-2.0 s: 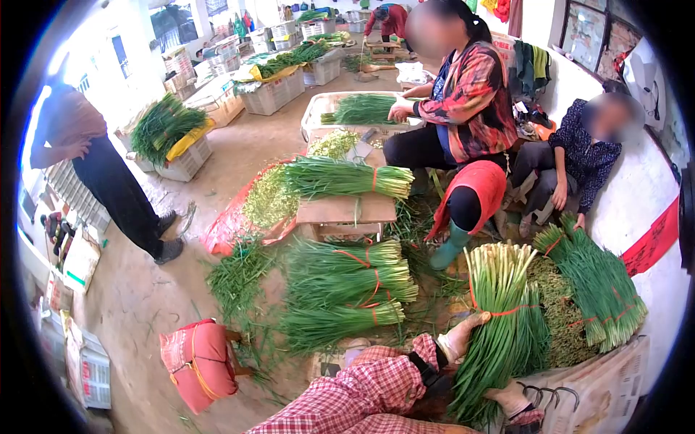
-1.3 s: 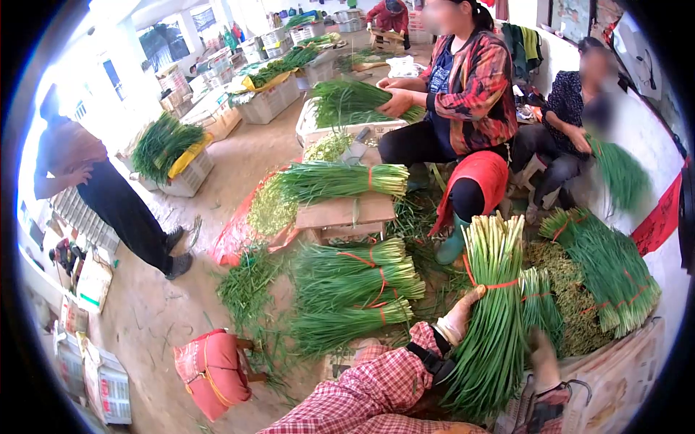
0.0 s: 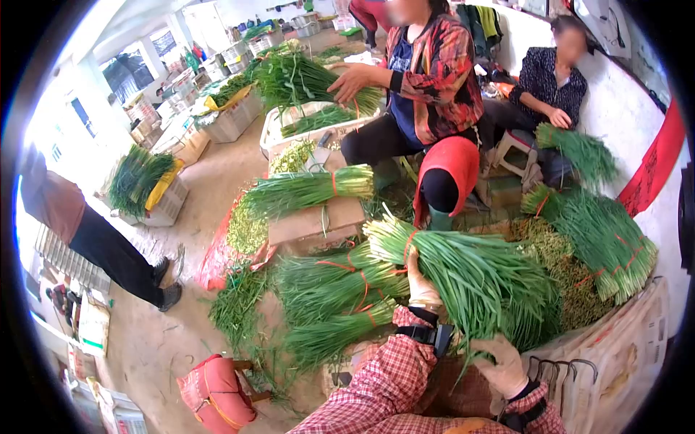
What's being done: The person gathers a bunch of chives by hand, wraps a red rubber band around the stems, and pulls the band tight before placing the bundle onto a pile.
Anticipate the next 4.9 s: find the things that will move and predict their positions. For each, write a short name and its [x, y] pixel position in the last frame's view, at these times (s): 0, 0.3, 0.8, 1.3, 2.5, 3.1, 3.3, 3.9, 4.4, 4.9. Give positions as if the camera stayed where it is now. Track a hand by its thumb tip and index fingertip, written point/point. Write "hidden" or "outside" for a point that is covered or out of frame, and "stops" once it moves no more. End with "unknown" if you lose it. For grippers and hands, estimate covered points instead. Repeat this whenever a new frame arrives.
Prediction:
left hand: [413, 250]/[433, 241] [423, 253]/[438, 247] [411, 251]/[420, 240] [408, 250]/[418, 240] [408, 250]/[421, 240] [407, 253]/[415, 239] [406, 251]/[416, 237] [410, 257]/[428, 237] [405, 254]/[429, 236] [401, 254]/[424, 241]
right hand: [479, 361]/[474, 347] [492, 378]/[489, 367] [497, 334]/[523, 290] [458, 341]/[455, 325] [470, 351]/[466, 332] [510, 319]/[527, 286] [455, 328]/[450, 303] [569, 309]/[568, 301] [506, 284]/[516, 274] [567, 253]/[559, 251]

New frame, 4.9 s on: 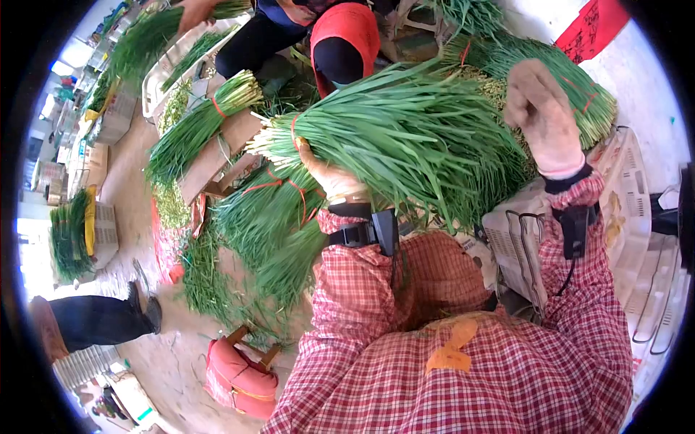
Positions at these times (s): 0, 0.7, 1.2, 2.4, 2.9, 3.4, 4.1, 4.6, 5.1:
chive bundle tied with red band: [375, 132] [370, 129] [367, 123] [363, 127] [352, 135] [354, 132] [361, 124] [364, 135] [365, 138]
left hand: [301, 143]/[324, 117] [294, 143]/[319, 119] [294, 142]/[320, 118] [294, 147]/[313, 124] [289, 148]/[310, 123] [283, 147]/[304, 123] [291, 146]/[310, 123] [283, 150]/[300, 116] [288, 145]/[305, 112]
right hand: [524, 78]/[510, 78] [520, 107]/[518, 128] [416, 140]/[424, 144] [448, 147]/[468, 151] [478, 142]/[486, 162] [468, 200]/[472, 217] [474, 149]/[475, 151] [465, 277]/[463, 272] [449, 129]/[440, 100]

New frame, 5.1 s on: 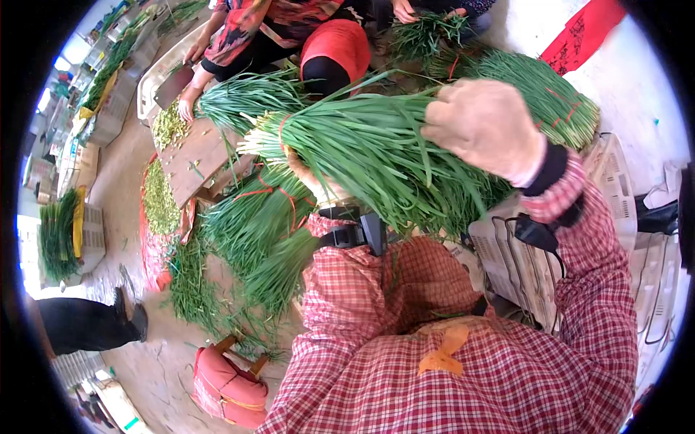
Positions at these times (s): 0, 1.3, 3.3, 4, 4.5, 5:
chive bundle tied with red band: [358, 143] [253, 113] [228, 129] stops
chive bundle tied with red band: hidden hidden [472, 159] [472, 159] [466, 147] [463, 141]
left hand: [284, 148]/[302, 117] [455, 207]/[452, 205] [451, 220]/[444, 215] [450, 214]/[449, 214] [356, 153]/[333, 142] [419, 175]/[415, 171]
right hand: [439, 132]/[431, 105] [275, 96]/[271, 99] [374, 120]/[373, 124] [460, 179]/[466, 170] [464, 159]/[475, 145] [462, 155]/[478, 143]

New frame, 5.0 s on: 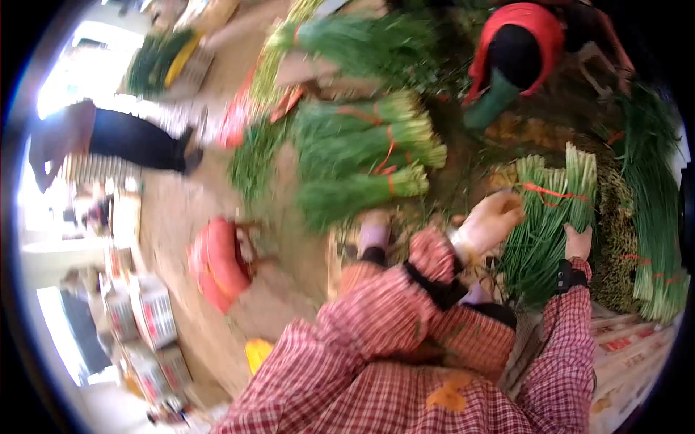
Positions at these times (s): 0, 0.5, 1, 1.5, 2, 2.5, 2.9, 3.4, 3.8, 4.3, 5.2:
chive bundle tied with red band: [579, 212] [603, 218] [573, 200] [553, 187] [545, 193] [541, 193] [544, 189] [548, 190] [548, 190] [550, 185] [547, 178]
left hand: [518, 212]/[518, 205] [519, 190]/[530, 239] [542, 259]/[554, 223] [517, 194]/[526, 192] [517, 211]/[529, 205] [513, 190]/[534, 195] [519, 197]/[540, 203] [511, 186]/[532, 190] [501, 180]/[524, 180] [497, 173]/[521, 177] [508, 184]/[518, 185]
right hand: [569, 225]/[590, 227] [585, 231]/[601, 197] [570, 231]/[579, 209] [559, 226]/[571, 199] [521, 157]/[522, 139] [546, 155]/[548, 129] [535, 149]/[538, 132] [571, 194]/[603, 139] [562, 182]/[597, 138] [556, 221]/[555, 211] [562, 207]/[570, 198]

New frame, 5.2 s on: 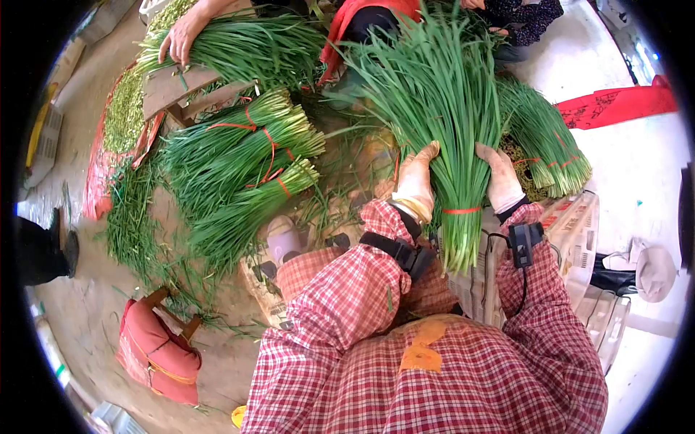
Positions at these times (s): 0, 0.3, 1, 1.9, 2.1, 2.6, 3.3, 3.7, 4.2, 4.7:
chive bundle tied with red band: [451, 130] [444, 135] [442, 142] [454, 134] [449, 127] [436, 130] [445, 127] [431, 132] [440, 135] [435, 141]
left hand: [434, 144]/[439, 142] [434, 146]/[437, 146] [433, 147]/[433, 152] [443, 139]/[448, 138] [433, 136]/[433, 135] [432, 142]/[434, 142] [431, 140]/[434, 140] [430, 145]/[433, 147] [435, 147]/[438, 148] [431, 154]/[429, 164]
right hand: [484, 148]/[480, 139] [483, 129]/[491, 106] [434, 105]/[425, 92] [468, 159]/[465, 142] [465, 157]/[464, 139] [455, 144]/[475, 113] [463, 145]/[474, 122] [452, 126]/[446, 82] [444, 96]/[450, 93] [480, 11]/[480, 6]

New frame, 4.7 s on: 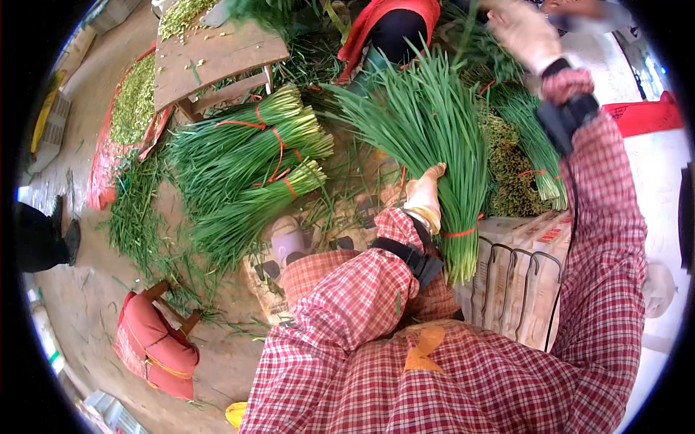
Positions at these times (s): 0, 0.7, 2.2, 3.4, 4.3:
chive bundle tied with red band: [445, 150] [440, 146] [456, 132] [430, 133] [476, 149]
left hand: [442, 162]/[439, 172] [439, 156]/[441, 161] [442, 153]/[444, 148] [446, 158]/[451, 153] [453, 158]/[455, 154]
right hand: [497, 23]/[497, 17] [503, 117]/[504, 106] [485, 138]/[491, 126] [440, 150]/[421, 135] [579, 113]/[586, 104]

